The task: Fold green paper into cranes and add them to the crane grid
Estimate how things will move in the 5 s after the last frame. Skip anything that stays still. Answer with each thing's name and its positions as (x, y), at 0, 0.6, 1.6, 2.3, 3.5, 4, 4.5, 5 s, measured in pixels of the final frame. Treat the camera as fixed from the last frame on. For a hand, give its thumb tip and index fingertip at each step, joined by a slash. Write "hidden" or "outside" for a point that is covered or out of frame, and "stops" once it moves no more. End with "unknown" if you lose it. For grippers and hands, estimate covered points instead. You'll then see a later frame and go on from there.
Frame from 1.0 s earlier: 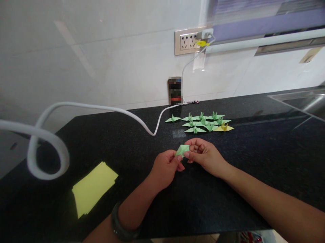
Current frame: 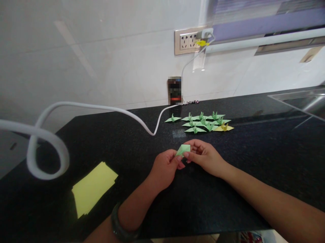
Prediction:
green origami paper: (183, 150) (186, 148) (186, 150) (187, 152) (188, 149) (186, 162) (185, 160) (187, 162)
left hand: (181, 156)/(184, 160) (181, 152)/(184, 160) (182, 153)/(185, 160) (182, 153)/(186, 162) (184, 157)/(186, 164) (186, 158)/(184, 160) (183, 157)/(181, 154) (184, 157)/(182, 154)
right hand: (186, 155)/(185, 146) (187, 151)/(188, 150) (187, 152)/(188, 143) (186, 152)/(188, 155) (188, 148)/(188, 156) (186, 156)/(190, 164) (185, 158)/(183, 154) (187, 156)/(184, 155)

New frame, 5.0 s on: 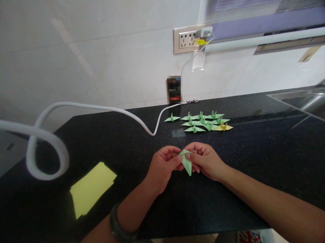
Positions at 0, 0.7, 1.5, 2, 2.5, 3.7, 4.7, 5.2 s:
green origami paper: (186, 161) (186, 165) (183, 159) (182, 163) (182, 155) (180, 156) (177, 151) (181, 148)
left hand: (183, 157)/(181, 154) (182, 154)/(183, 158) (181, 155)/(180, 157) (182, 158)/(182, 161) (185, 158)/(185, 160) (180, 153)/(180, 155) (184, 158)/(179, 147) (176, 149)/(178, 149)
right hand: (186, 155)/(183, 154) (187, 158)/(183, 158) (184, 157)/(183, 157) (185, 161)/(187, 165) (186, 155)/(186, 160) (183, 162)/(185, 156) (186, 155)/(188, 158) (187, 149)/(187, 147)

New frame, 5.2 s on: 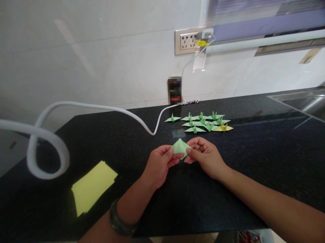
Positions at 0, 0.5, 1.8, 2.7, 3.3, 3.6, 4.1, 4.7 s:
green origami paper: (181, 148) (183, 153) (183, 154) (179, 153) (183, 155) (187, 151) stops
left hand: (176, 149)/(178, 149) (178, 150)/(181, 152) (178, 150)/(182, 154) (178, 150)/(184, 149) (187, 159)/(188, 151) (181, 152)/(186, 148) (185, 155)/(187, 149) (181, 152)/(184, 152)
right hand: (187, 149)/(187, 147) (187, 150)/(185, 154) (188, 153)/(187, 152) (185, 165)/(180, 165) (187, 157)/(184, 149) (187, 152)/(189, 145) stops

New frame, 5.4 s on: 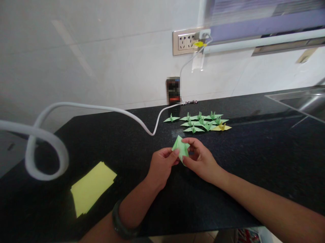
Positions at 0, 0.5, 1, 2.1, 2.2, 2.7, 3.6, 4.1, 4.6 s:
green origami paper: (181, 148) (178, 151) (179, 154) (182, 162) (182, 160) (177, 150) (182, 153) stops
left hand: (180, 151)/(182, 152) (176, 149)/(180, 150) (179, 152)/(182, 152) (181, 154)/(180, 156) (179, 152)/(176, 155) (176, 151)/(173, 144) (182, 158)/(180, 148) (181, 160)/(182, 149) (181, 160)/(185, 146)
right hand: (182, 157)/(183, 142) (187, 147)/(184, 145) (184, 150)/(178, 147) (182, 156)/(184, 161) (184, 152)/(185, 158) (182, 154)/(187, 155) (186, 146)/(187, 149) (185, 149)/(184, 148) (189, 143)/(184, 144)

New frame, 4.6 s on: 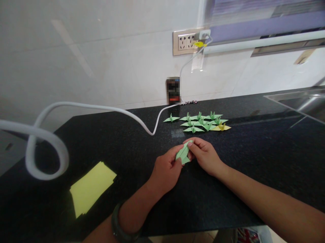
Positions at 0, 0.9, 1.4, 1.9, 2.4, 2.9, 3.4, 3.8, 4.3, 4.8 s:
green origami paper: (183, 153) (182, 152) (182, 153) (182, 154) (182, 153) (187, 158) (187, 161) stops
left hand: (181, 160)/(185, 146) (182, 159)/(181, 145) (180, 159)/(183, 145) (180, 159)/(184, 145) (185, 158)/(181, 150) (181, 152)/(184, 151) (183, 154)/(186, 153) (183, 154)/(187, 154) (185, 155)/(188, 155) (186, 157)/(188, 156)
right hand: (189, 143)/(184, 144) (188, 144)/(183, 143) (189, 142)/(183, 142) (186, 146)/(182, 144) (185, 148)/(183, 150) (186, 147)/(182, 150) (185, 149)/(181, 153) (185, 150)/(180, 153) (185, 150)/(182, 155) (185, 150)/(182, 155)

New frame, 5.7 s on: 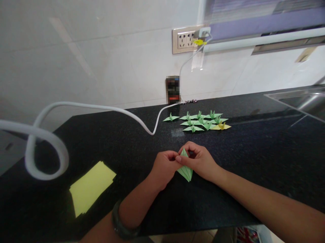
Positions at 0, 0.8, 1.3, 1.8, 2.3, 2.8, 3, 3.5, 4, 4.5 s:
green origami paper: (185, 167) (186, 168) (186, 170) (184, 163) (179, 155) (177, 151) (176, 152) (179, 156) stops
left hand: (186, 161)/(184, 161) (186, 161)/(185, 162) (187, 163)/(186, 164) (187, 162)/(183, 150) (186, 156)/(184, 157) (182, 152)/(182, 150) (181, 152)/(182, 151) (179, 153)/(178, 151) stops
right hand: (179, 158)/(181, 157) (181, 155)/(180, 157) (184, 150)/(185, 157) (184, 149)/(190, 155) (183, 149)/(187, 156) (184, 154)/(186, 155) (185, 153)/(183, 154) (184, 153)/(182, 154) (184, 154)/(181, 152) (185, 153)/(183, 155)

